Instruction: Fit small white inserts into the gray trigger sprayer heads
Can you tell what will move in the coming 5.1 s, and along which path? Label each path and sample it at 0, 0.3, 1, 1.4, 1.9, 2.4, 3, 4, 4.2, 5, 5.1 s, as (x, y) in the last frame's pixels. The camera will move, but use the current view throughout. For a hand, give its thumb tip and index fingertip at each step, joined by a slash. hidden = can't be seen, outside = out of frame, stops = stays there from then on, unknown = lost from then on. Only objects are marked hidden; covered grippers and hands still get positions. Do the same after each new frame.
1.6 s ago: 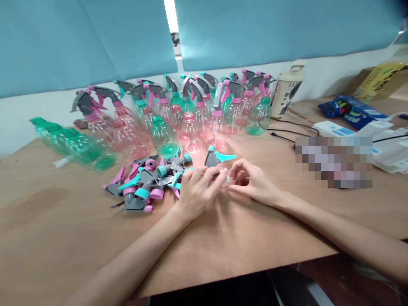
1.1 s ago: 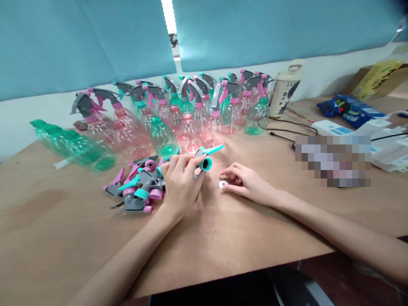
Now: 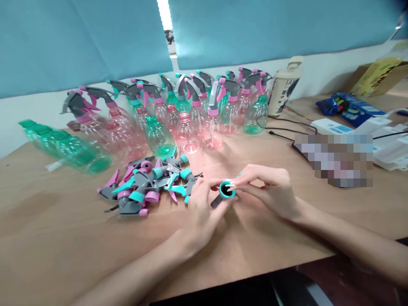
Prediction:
gray sprayer head with teal trigger and collar: (224, 191) (222, 191) (222, 191) (223, 192) (224, 192) (223, 191) (221, 186) (216, 184) (216, 197) (175, 218) (175, 218)
pile of gray, pink and teal sprayer heads: (145, 184) (145, 184) (145, 184) (145, 184) (145, 184) (145, 184) (145, 184) (145, 184) (145, 184) (135, 196) (135, 196)
left hand: (231, 196)/(227, 186) (230, 195)/(226, 184) (228, 194)/(226, 186) (227, 196)/(229, 184) (229, 197)/(233, 184) (229, 196)/(231, 181) (226, 193)/(227, 179) (217, 187)/(212, 174) (212, 201)/(211, 192) (102, 277)/(115, 263) (94, 264)/(108, 251)
right hand: (238, 187)/(235, 189) (235, 193)/(227, 192) (238, 191)/(237, 179) (238, 194)/(231, 176) (237, 196)/(228, 174) (238, 192)/(230, 172) (232, 188)/(226, 179) (217, 218)/(216, 186) (208, 222)/(202, 194) (140, 201)/(135, 173) (146, 201)/(141, 175)

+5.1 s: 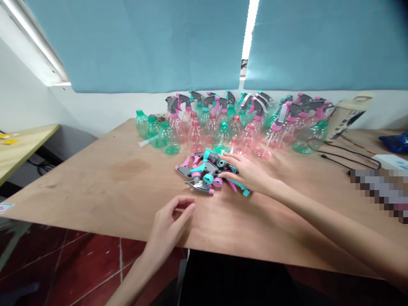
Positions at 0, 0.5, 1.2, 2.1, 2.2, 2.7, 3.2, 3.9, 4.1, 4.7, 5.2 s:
gray sprayer head with teal trigger and collar: hidden hidden hidden (199, 186) (198, 190) (197, 175) (199, 175) (247, 184) (262, 180) (263, 181) (261, 185)
small white round insert: hidden hidden hidden hidden hidden hidden hidden (250, 185) (265, 184) (267, 184) (264, 189)
left hand: (194, 205)/(196, 202) (220, 165)/(218, 153) (209, 179)/(207, 171) (210, 195)/(206, 174) (209, 201)/(207, 177) (199, 186)/(203, 180) (200, 180)/(196, 166) (244, 187)/(264, 176) (255, 187)/(271, 179) (265, 190)/(270, 178) (257, 193)/(267, 185)
right hand: (221, 177)/(217, 158) (221, 181)/(221, 158) (215, 183)/(217, 159) (211, 181)/(213, 157) (208, 182)/(208, 159) (213, 184)/(209, 163) (237, 218)/(229, 186) (264, 183)/(257, 174) (266, 193)/(262, 183) (265, 193)/(261, 183) (273, 189)/(275, 183)

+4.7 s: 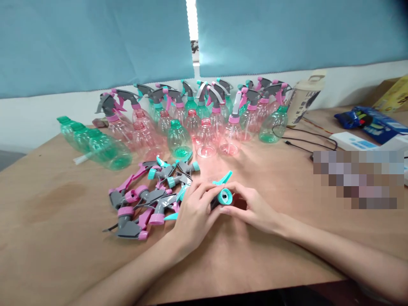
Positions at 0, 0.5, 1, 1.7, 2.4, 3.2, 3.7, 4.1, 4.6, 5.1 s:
right hand: (222, 210)/(219, 197) (232, 203)/(233, 194) (230, 215)/(230, 195) (233, 208)/(228, 190) (233, 209)/(230, 187) (230, 214)/(226, 190) (232, 224)/(225, 196) (230, 216)/(226, 200) (231, 217)/(231, 194) (233, 219)/(232, 197)

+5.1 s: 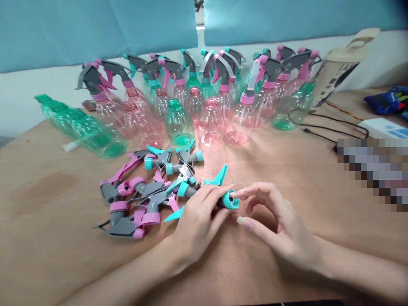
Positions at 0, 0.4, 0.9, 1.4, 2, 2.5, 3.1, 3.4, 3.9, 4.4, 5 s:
gray sprayer head with teal trigger and collar: (226, 196) (226, 201) (225, 198) (221, 195) (224, 199) (228, 203) (230, 204) (231, 205) (230, 204) (230, 204) (228, 199)
left hand: (225, 207)/(233, 192) (229, 209)/(234, 197) (226, 205)/(230, 197) (221, 201)/(227, 191) (225, 205)/(233, 194) (228, 212)/(235, 203) (233, 209)/(238, 203) (235, 209)/(237, 203) (234, 209)/(237, 201) (234, 210)/(238, 201) (231, 205)/(235, 196)
right hand: (243, 221)/(243, 196) (239, 222)/(239, 211) (242, 215)/(243, 208) (238, 229)/(227, 196) (239, 225)/(229, 200) (236, 233)/(235, 204) (236, 227)/(233, 203) (237, 230)/(231, 204) (235, 225)/(234, 202) (235, 227)/(232, 203) (237, 220)/(235, 198)

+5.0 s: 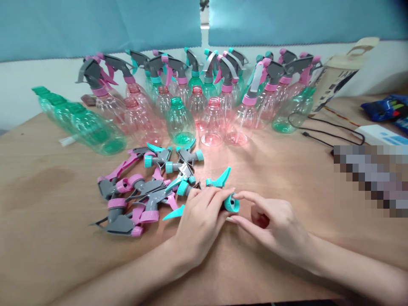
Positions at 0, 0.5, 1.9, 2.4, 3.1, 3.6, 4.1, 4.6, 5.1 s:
right hand: (235, 220)/(234, 198) (235, 230)/(231, 214) (243, 204)/(240, 208) (246, 201)/(247, 197) (241, 204)/(246, 206) (242, 203)/(247, 205) (247, 206)/(238, 202) (241, 209)/(236, 204) (243, 210)/(237, 202)

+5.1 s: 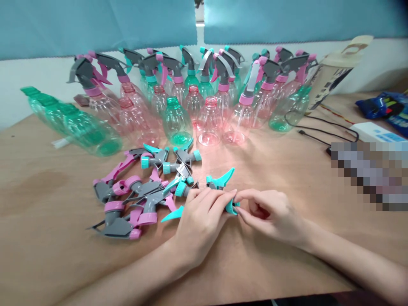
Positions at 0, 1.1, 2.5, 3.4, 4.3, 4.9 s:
gray sprayer head with teal trigger and collar: (228, 200) (229, 200) (229, 198) (230, 195) (290, 160) (297, 171)
left hand: (235, 207)/(236, 196) (235, 208)/(237, 193) (235, 208)/(237, 192) (232, 204)/(237, 186) (192, 197)/(199, 188) (182, 192)/(185, 183)
right hand: (241, 210)/(235, 202) (241, 205)/(236, 202) (242, 205)/(238, 201) (243, 211)/(238, 198) (289, 173)/(283, 160) (293, 185)/(285, 170)

